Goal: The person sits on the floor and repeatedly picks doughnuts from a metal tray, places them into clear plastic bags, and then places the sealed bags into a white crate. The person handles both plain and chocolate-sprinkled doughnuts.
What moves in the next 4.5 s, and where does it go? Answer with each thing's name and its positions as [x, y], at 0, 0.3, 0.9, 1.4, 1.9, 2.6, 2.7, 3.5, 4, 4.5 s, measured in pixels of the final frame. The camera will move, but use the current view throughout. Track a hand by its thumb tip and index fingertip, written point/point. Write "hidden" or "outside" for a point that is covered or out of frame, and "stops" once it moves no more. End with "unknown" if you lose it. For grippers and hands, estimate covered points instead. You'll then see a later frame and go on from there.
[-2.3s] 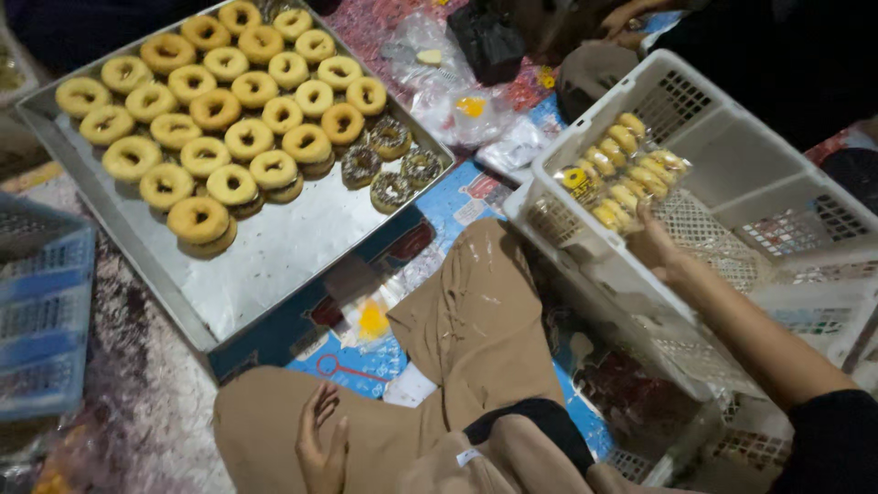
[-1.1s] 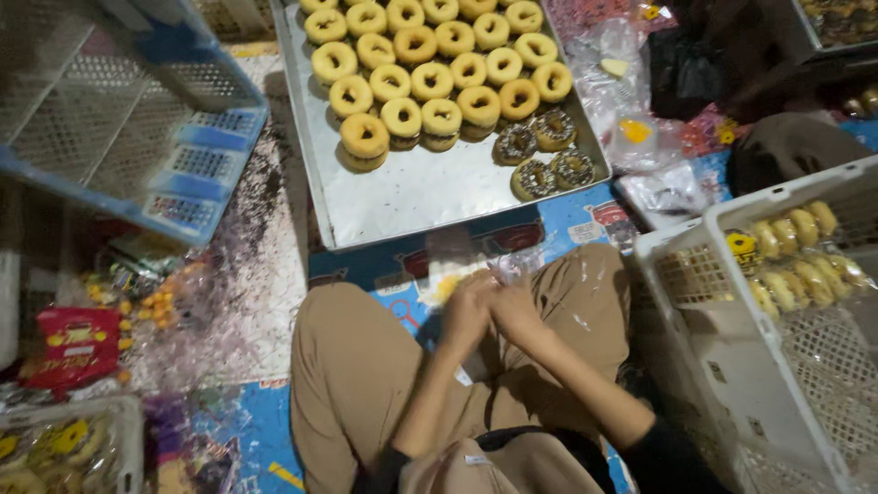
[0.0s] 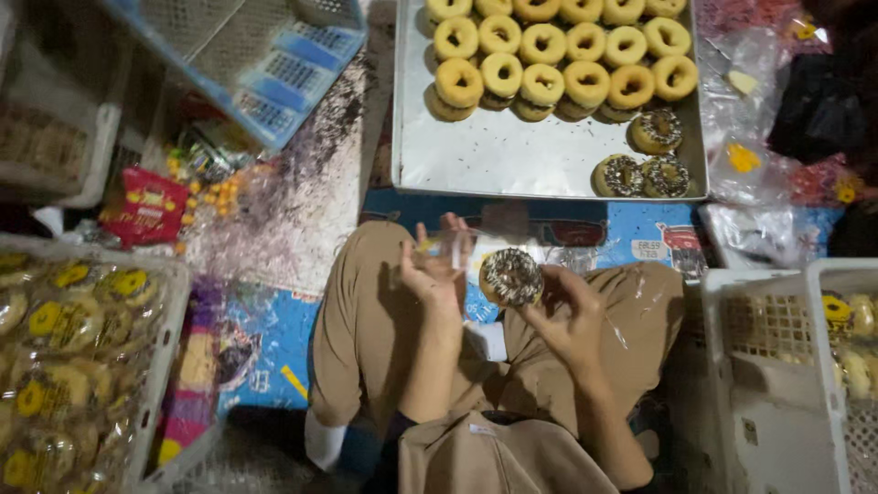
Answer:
chocolate-sprinkled doughnut: [510, 277] [485, 269] [512, 261] [546, 265] [490, 279] [443, 261] [453, 242] stops
chocolate-sprinkled doughnut: [657, 130] [657, 130] [657, 130] [657, 130] [657, 130] [657, 130] [657, 130] [657, 130] [655, 114] [533, 278]
clear bag with yellow logo: [442, 251] [458, 246] [511, 255] [544, 265] [490, 275] [443, 262] [453, 242] stops
clear bag with yellow logo: hidden hidden hidden hidden hidden [489, 260] [486, 261] [526, 235] [432, 234] [462, 235]
left hand: [410, 243]/[421, 222] [446, 248]/[451, 208] [492, 268]/[500, 238] [556, 310]/[557, 298] [500, 261]/[502, 258] [428, 257]/[417, 266] [439, 238]/[430, 238] [509, 231]/[511, 216] [403, 227]/[419, 225] [452, 238]/[461, 216]
right hand: [523, 295]/[539, 262] [502, 304]/[518, 272] [540, 289]/[549, 272] [590, 307]/[587, 289] [612, 252]/[617, 239] [495, 246]/[499, 250] [503, 237]/[508, 238] [525, 285]/[532, 242] [632, 121]/[678, 117] [534, 304]/[557, 257]

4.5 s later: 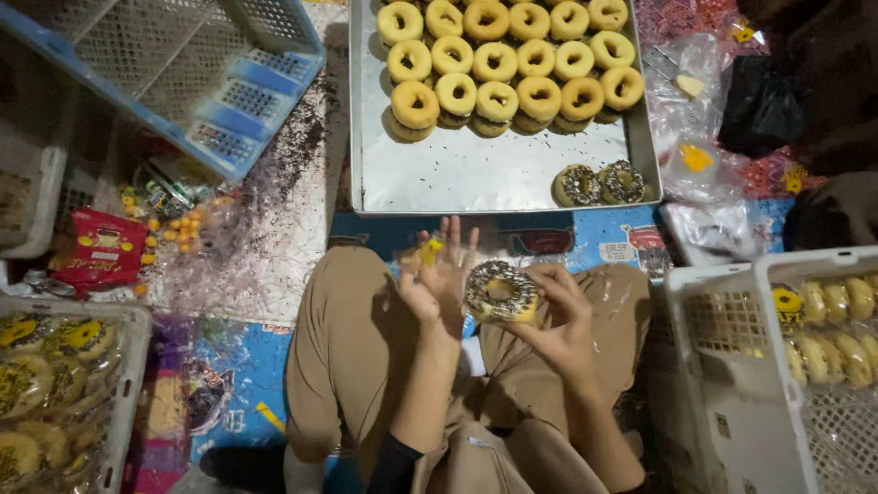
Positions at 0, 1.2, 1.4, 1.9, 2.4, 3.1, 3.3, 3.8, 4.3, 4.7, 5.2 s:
chocolate-sprinkled doughnut: [501, 292] [437, 296] [507, 316] [576, 425] [527, 372] [399, 311] [425, 260] [440, 246] [456, 258] stops
chocolate-sprinkled doughnut: [578, 185] [578, 185] [578, 185] [578, 185] [578, 185] [578, 185] [578, 185] [578, 185] [578, 185] [572, 167] [494, 273]
clear bag with yellow logo: [428, 252] [446, 315] [532, 346] outside [581, 425] [400, 312] [425, 258] [441, 245] [456, 258] stops
clear bag with yellow logo: [473, 268] [473, 268] [473, 268] [473, 268] [473, 268] [473, 268] [468, 273] [467, 263] [474, 253] [408, 266] [422, 255]
left hand: [418, 257]/[426, 233] [447, 303]/[455, 255] [457, 290]/[464, 270] [531, 373]/[528, 356] [484, 363]/[477, 350] [376, 311]/[368, 324] [411, 269]/[398, 272] [461, 251]/[439, 232] [443, 250]/[454, 241] [381, 260]/[387, 242] [393, 251]/[406, 233]
right hand: [503, 320]/[522, 270] [493, 331]/[487, 303] [536, 327]/[548, 317] [584, 365]/[571, 341] [553, 291]/[560, 271] [427, 310]/[427, 324] [465, 260]/[475, 260] [474, 254]/[475, 247] [493, 292]/[486, 265] [548, 173]/[601, 165] [492, 284]/[511, 257]

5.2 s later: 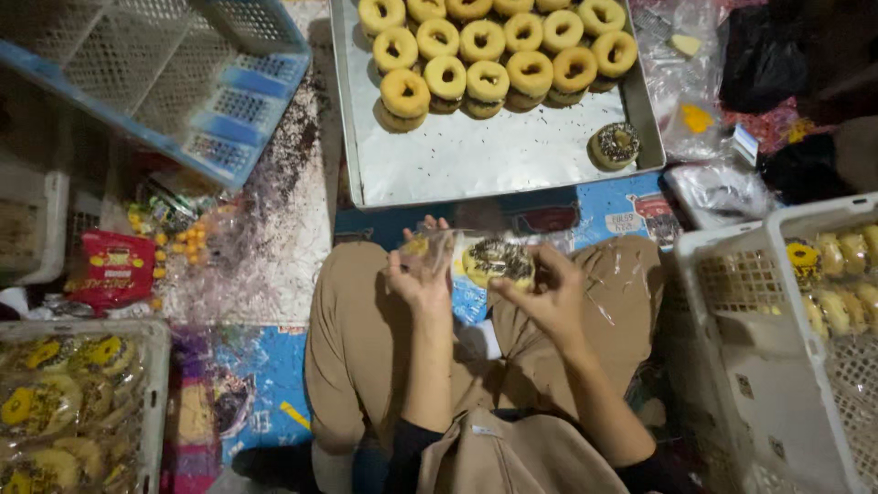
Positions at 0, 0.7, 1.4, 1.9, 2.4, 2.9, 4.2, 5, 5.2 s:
chocolate-sprinkled doughnut: hidden hidden hidden hidden hidden hidden [432, 270] [492, 347] [754, 337]
chocolate-sprinkled doughnut: [454, 251] [454, 251] [454, 251] [454, 251] [454, 251] [454, 251] [433, 260] [500, 324] [852, 322]
chocolate-sprinkled doughnut: [498, 263] [422, 258] [510, 271] [455, 293] [489, 290] [434, 299] [434, 258] [469, 303] [760, 268]
clear bag with yellow logo: hidden hidden hidden hidden hidden hidden [432, 270] [492, 347] [754, 337]
clear bag with yellow logo: [454, 251] [454, 251] [454, 251] [454, 251] [454, 251] [454, 251] [433, 260] [500, 324] [852, 322]
clear bag with yellow logo: [425, 251] [434, 259] [529, 271] [469, 292] [507, 286] [455, 294] [435, 252] [500, 302] [839, 278]
left hand: [395, 249]/[407, 230] [457, 270]/[456, 233] [517, 308]/[509, 302] [461, 307]/[462, 301] [492, 317]/[484, 318] [415, 292]/[417, 290] [456, 249]/[423, 253] [471, 385]/[459, 280] [538, 394]/[550, 276]
right hand: [495, 275]/[513, 246] [486, 294]/[487, 267] [534, 309]/[529, 291] [572, 234]/[569, 220] [512, 318]/[504, 304] [568, 250]/[575, 229] [435, 259]/[437, 257] [492, 363]/[489, 295] [727, 346]/[835, 277]

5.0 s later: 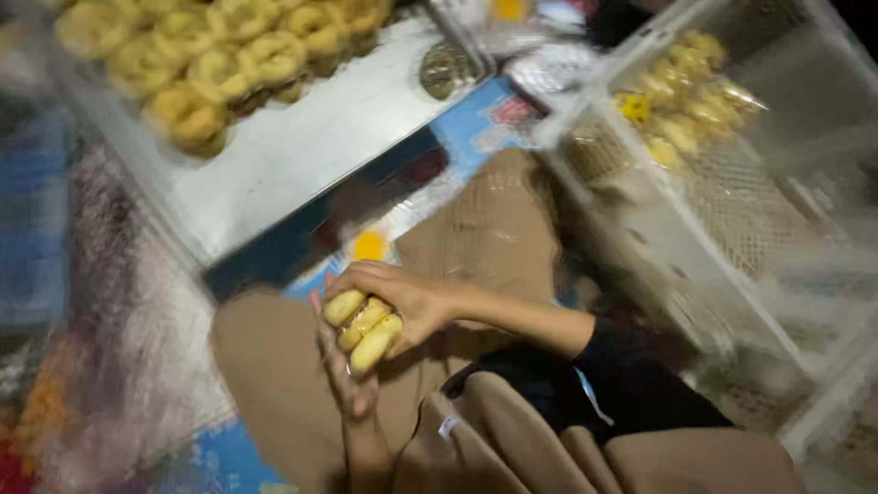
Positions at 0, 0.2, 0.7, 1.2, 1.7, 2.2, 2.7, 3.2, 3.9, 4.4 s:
chocolate-sprinkled doughnut: [375, 343] [561, 222] [675, 238] hidden hidden hidden hidden hidden hidden hidden
chocolate-sprinkled doughnut: [362, 324] [615, 182] [704, 224] hidden hidden hidden hidden hidden hidden hidden
chocolate-sprinkled doughnut: [344, 307] [579, 144] [705, 214] hidden hidden hidden hidden hidden hidden hidden
chocolate-sprinkled doughnut: [447, 70] [447, 70] [447, 70] [447, 70] [447, 70] [447, 70] [425, 54] [345, 281] [343, 276] [360, 292]
clear bag with yellow logo: [375, 343] [561, 222] [675, 238] hidden hidden hidden hidden hidden hidden hidden
clear bag with yellow logo: [362, 324] [615, 182] [704, 224] hidden hidden hidden hidden hidden hidden hidden
clear bag with yellow logo: [344, 307] [579, 144] [705, 214] hidden hidden hidden hidden hidden hidden hidden
clear bag with yellow logo: [368, 248] [368, 248] [368, 248] [368, 248] [369, 252] [366, 225] [285, 310] [286, 290] [329, 289] [352, 305]
left hand: [363, 396]/[314, 296] [418, 373]/[392, 248] [377, 317]/[391, 261] [332, 347]/[334, 304] [333, 314]/[322, 301] [361, 257]/[345, 237] [233, 317]/[229, 294] [240, 317]/[228, 267] [308, 304]/[272, 274] [360, 338]/[351, 335]
right hand: [384, 356]/[343, 299] [554, 237]/[595, 139] [678, 247]/[708, 213] [456, 229]/[458, 216] [361, 227]/[361, 218] [401, 265]/[384, 231] [402, 80]/[433, 45] [348, 316]/[339, 274] [353, 316]/[337, 306] [383, 328]/[366, 314]

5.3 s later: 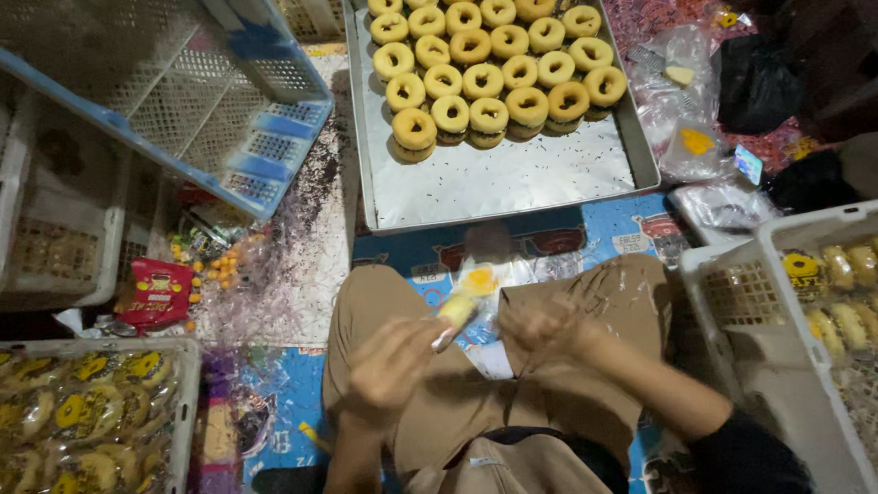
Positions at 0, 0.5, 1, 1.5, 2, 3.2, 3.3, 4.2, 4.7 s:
chocolate-sprinkled doughnut: [457, 312] [407, 286] [419, 255] [425, 263] [425, 263] [425, 263] [425, 263] [425, 263] hidden
golden doughnut with sprinkles: [414, 129] [414, 129] [414, 129] [414, 129] [412, 127] [411, 260] [426, 269] [518, 290] [442, 314]
clear bag with yellow logo: [457, 312] [407, 285] [419, 255] [425, 263] [425, 263] [425, 263] [425, 263] [425, 263] hidden
clear bag with yellow logo: [480, 279] [472, 277] [467, 276] [473, 267] [323, 269] [405, 258] [420, 267] [516, 292] [443, 303]
left hand: [438, 334]/[432, 326] [382, 272]/[379, 278] [410, 258]/[400, 263] [498, 263]/[504, 259] [303, 264]/[312, 258] [428, 265]/[426, 223] [439, 270]/[434, 228] [509, 313]/[501, 304] [419, 257]/[419, 257]
right hand: [506, 310]/[497, 292] [431, 275]/[430, 276] [472, 259]/[488, 247] [502, 278]/[491, 264] [395, 165]/[408, 168] [469, 290]/[470, 268] [477, 306]/[483, 272] [514, 325]/[514, 306] [490, 287]/[478, 271]

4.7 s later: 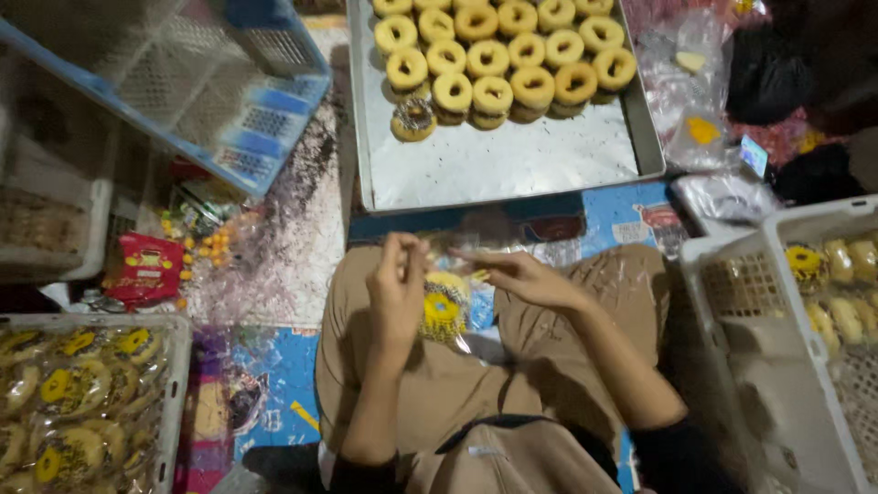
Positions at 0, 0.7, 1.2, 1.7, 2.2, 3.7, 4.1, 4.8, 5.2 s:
golden doughnut with sprinkles: [439, 307] [415, 260] [417, 253] stops
pale doughnut with sprinkles: [451, 93] [451, 93] [451, 93] [451, 93] [423, 146] [498, 308] [503, 323] [407, 290] [399, 303]
clear bag with yellow logo: [440, 296] [414, 260] stops
clear bag with yellow logo: [470, 270] [465, 271] [468, 259] [386, 244] [325, 260] [504, 294] [500, 312] [407, 283] [399, 305]
left hand: [417, 249]/[416, 250] [397, 266]/[389, 273] [473, 256]/[459, 250] [358, 238]/[368, 229] [301, 267]/[319, 247] [508, 310]/[494, 298] [491, 313]/[487, 307] [382, 250]/[382, 253] [386, 308]/[380, 314]
right hand: [488, 282]/[476, 265] [466, 262]/[475, 256] [496, 273]/[484, 265] [433, 240]/[421, 219] [417, 166]/[428, 123] [539, 291]/[543, 269] [518, 322]/[511, 304] [429, 257]/[423, 252] [425, 313]/[428, 316]

